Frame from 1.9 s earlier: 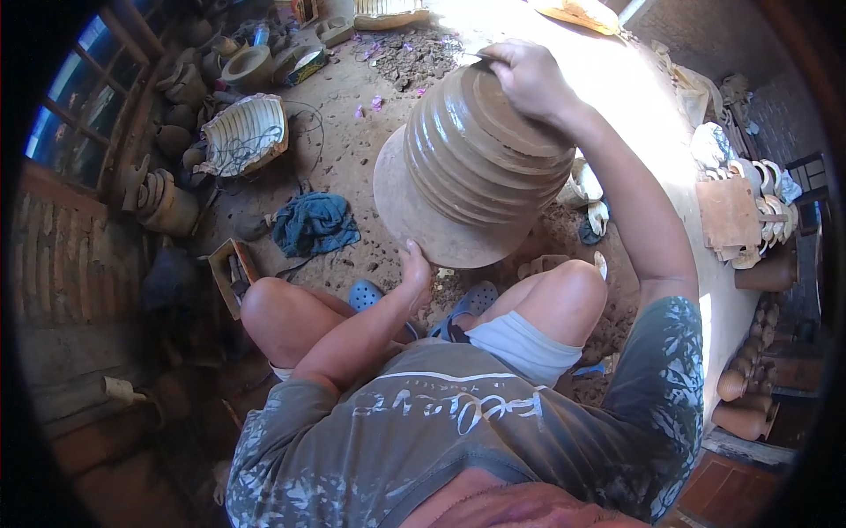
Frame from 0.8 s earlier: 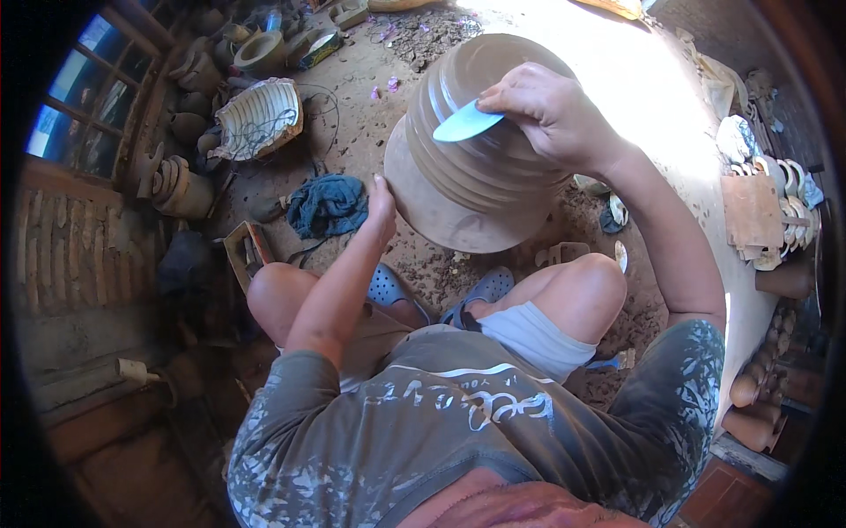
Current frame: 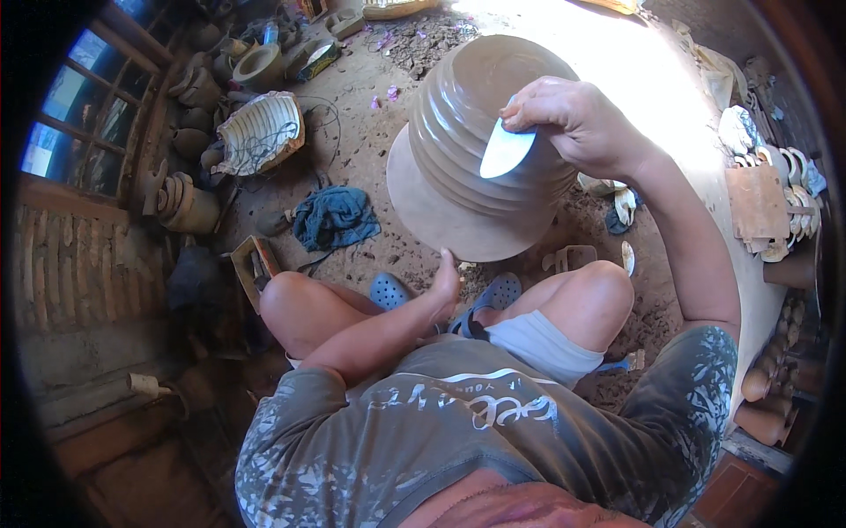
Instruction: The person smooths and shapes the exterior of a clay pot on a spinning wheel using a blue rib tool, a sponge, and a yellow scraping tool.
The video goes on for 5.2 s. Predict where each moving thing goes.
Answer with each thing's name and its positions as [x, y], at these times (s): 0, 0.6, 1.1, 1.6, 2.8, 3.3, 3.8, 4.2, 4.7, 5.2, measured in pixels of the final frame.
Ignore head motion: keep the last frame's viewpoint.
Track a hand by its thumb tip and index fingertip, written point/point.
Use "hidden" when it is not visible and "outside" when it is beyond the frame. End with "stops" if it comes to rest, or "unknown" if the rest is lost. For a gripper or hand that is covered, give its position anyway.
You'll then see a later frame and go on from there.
ribbed clay pot: [492, 127] [488, 134] [491, 129] [486, 137] [512, 127] [507, 131] [495, 136] [488, 130] [488, 134] [480, 137]
blue rib tool: [508, 145] [511, 152] [518, 145] [520, 147] hidden [484, 41] [470, 122] [477, 132] [498, 137] [495, 150]
left hand: [421, 228]/[439, 237] [421, 232]/[439, 243] [416, 217]/[422, 224] [428, 237]/[434, 244] [418, 216]/[416, 220] [391, 195]/[396, 195] [403, 207]/[408, 213] [426, 237]/[436, 245] [434, 245]/[444, 256] [427, 243]/[431, 259]
right hand: [543, 122]/[518, 123] [543, 127]/[518, 129] [560, 123]/[526, 123] [542, 121]/[524, 123] [550, 58]/[536, 52] [506, 40]/[483, 29] [519, 106]/[487, 104] [518, 110]/[489, 109] [535, 116]/[511, 114] [533, 126]/[503, 126]

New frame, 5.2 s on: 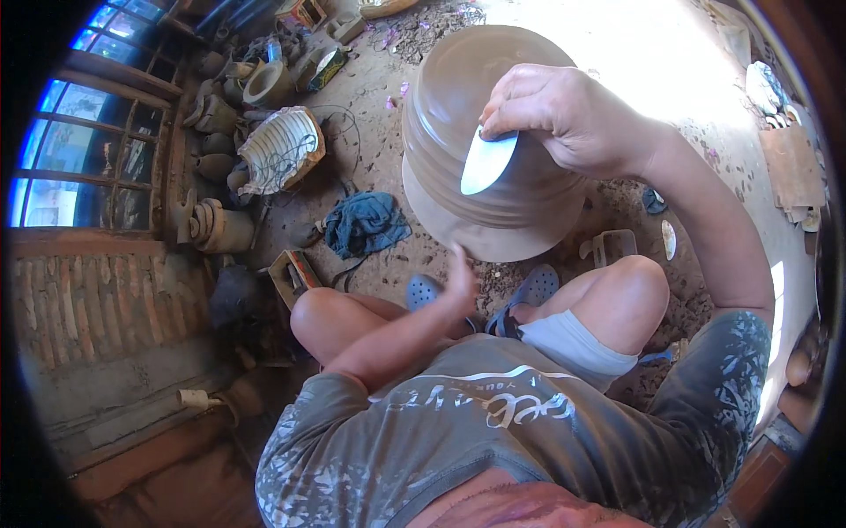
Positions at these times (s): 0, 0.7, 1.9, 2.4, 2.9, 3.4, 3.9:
ribbed clay pot: [497, 127] [497, 128] [504, 121] [508, 119] [507, 124] [502, 119] [520, 119]
blue rib tool: [488, 158] [501, 157] [485, 96] [463, 79] [471, 129] [475, 83] [650, 61]
left hand: [455, 243]/[463, 258] [418, 218]/[428, 218] [436, 227]/[442, 228] [436, 233]/[450, 230] [414, 203]/[421, 207] [408, 182]/[411, 181] [449, 224]/[441, 225]
right hand: [528, 124]/[493, 131] [542, 119]/[506, 126] [525, 100]/[508, 85] [499, 70]/[482, 60] [516, 106]/[487, 109] [520, 75]/[494, 67] [641, 95]/[644, 80]

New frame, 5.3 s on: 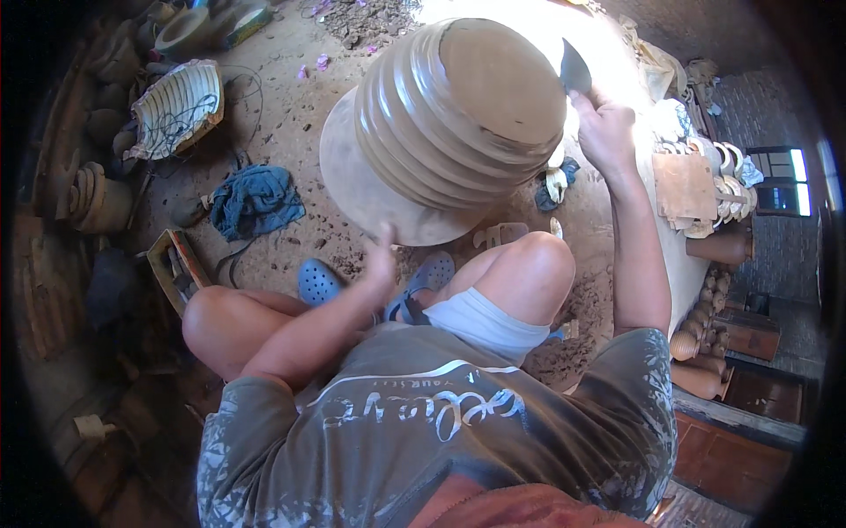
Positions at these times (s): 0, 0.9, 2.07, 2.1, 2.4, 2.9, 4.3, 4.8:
blue rib tool: [575, 70] [576, 72] [587, 81] [584, 79] [579, 83] [581, 90] [584, 92] [577, 87]
left hand: [385, 219]/[384, 230] [390, 232]/[379, 234] [348, 194]/[350, 203] [341, 189]/[344, 199] [382, 220]/[386, 233] [342, 197]/[354, 203] [332, 182]/[340, 190] [337, 181]/[340, 190]
right hand: [575, 91]/[573, 81] [574, 98]/[573, 96] [582, 109]/[585, 107] [581, 107]/[584, 105] [575, 108]/[581, 99] [577, 117]/[581, 102] [580, 121]/[578, 111] [577, 111]/[573, 103]

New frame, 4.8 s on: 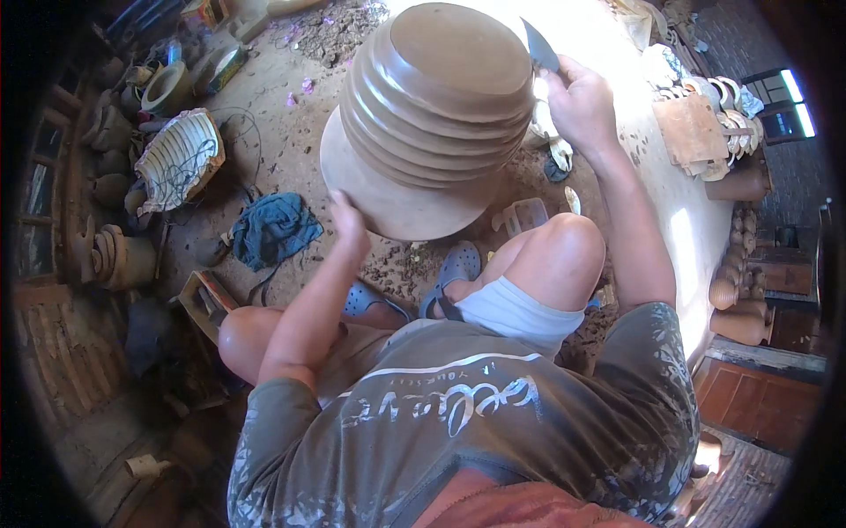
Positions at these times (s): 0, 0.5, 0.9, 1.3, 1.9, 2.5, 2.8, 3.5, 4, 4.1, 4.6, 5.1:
blue rib tool: [541, 48] [533, 53] [549, 58] [534, 47] [545, 54] outside [512, 24] [473, 15] outside [412, 7] [391, 26] [393, 52]
left hand: [342, 195]/[349, 203] [358, 212]/[367, 217] [346, 196]/[352, 201] [334, 202]/[350, 202] [345, 193]/[322, 194] [389, 219]/[353, 227] [354, 194]/[316, 185] [376, 211]/[352, 209] [387, 227]/[397, 226] [384, 223]/[396, 222] [358, 212]/[374, 214] [316, 190]/[333, 191]
right hand: [547, 71]/[542, 64] [541, 77]/[536, 65] [553, 85]/[550, 73] [540, 75]/[536, 63] [549, 82]/[544, 72] [573, 4]/[575, 9] [522, 48]/[511, 48] [465, 6]/outside [427, 3]/outside [424, 9]/[408, 1] [400, 29]/[385, 20] [404, 52]/[384, 48]

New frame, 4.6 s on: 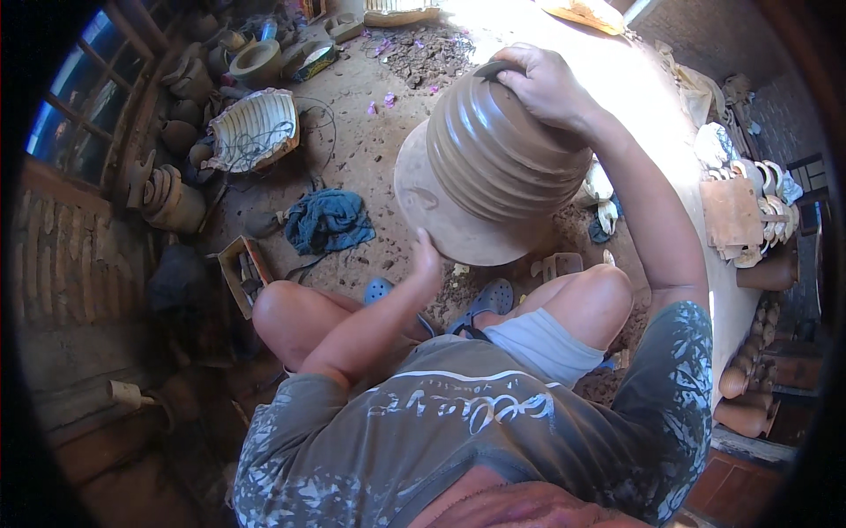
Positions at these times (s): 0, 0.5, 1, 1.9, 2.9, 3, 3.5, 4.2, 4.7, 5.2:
ribbed clay pot: [508, 143] [506, 139] [507, 142] [486, 139] [503, 138] [504, 139] [494, 142] [512, 145] stops
round pottery wheel: [465, 218] [460, 217] [457, 222] [452, 232] [462, 223] [460, 225] [458, 228] [478, 229] [480, 216] [480, 216]
blue rib tool: [497, 69] [495, 90] [515, 104] [576, 75] hidden hidden [497, 117] [522, 126] [587, 280] [536, 322]
left hand: [420, 226]/[432, 233] [387, 195]/[401, 201] [389, 195]/[400, 202] [392, 213]/[389, 216] [390, 205]/[402, 219] [425, 238]/[434, 253] [391, 209]/[407, 217] [455, 270]/[425, 211] [414, 235]/[411, 183] [431, 260]/[419, 208]
right hand: [504, 73]/[493, 61] [505, 93]/[490, 85] [524, 110]/[512, 100] [591, 89]/[573, 82] [526, 68]/[518, 60] [519, 78]/[506, 69] [530, 117]/[507, 111] [554, 119]/[533, 115] [585, 297]/[582, 292] [526, 372]/[526, 369]

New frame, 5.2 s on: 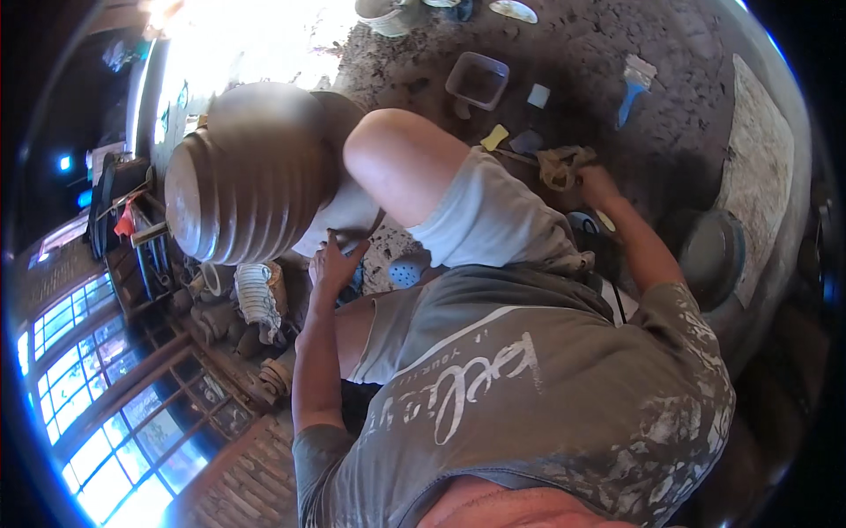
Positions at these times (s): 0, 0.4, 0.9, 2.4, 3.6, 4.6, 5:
round pottery wheel: [337, 191] [337, 191] [337, 191] [337, 191] [337, 191] [372, 173] [361, 190]
yellow scraping tool: [494, 136] [494, 136] hidden [377, 226] [419, 28] [444, 36] [452, 39]
clay-stained brown rag: [562, 166] [547, 151] hidden hidden hidden hidden hidden
left hand: [367, 246]/[327, 230] [337, 245]/[307, 238] [406, 227]/[395, 211] [334, 256]/[331, 248] [303, 227]/[301, 241] [329, 234]/[318, 242] [356, 226]/[351, 248]
right hand: [580, 185]/[578, 180] [541, 128]/[546, 125] [500, 141]/[505, 137] [356, 261]/[359, 256] [394, 46]/[403, 38] [493, 88]/[495, 86] [431, 47]/[432, 48]

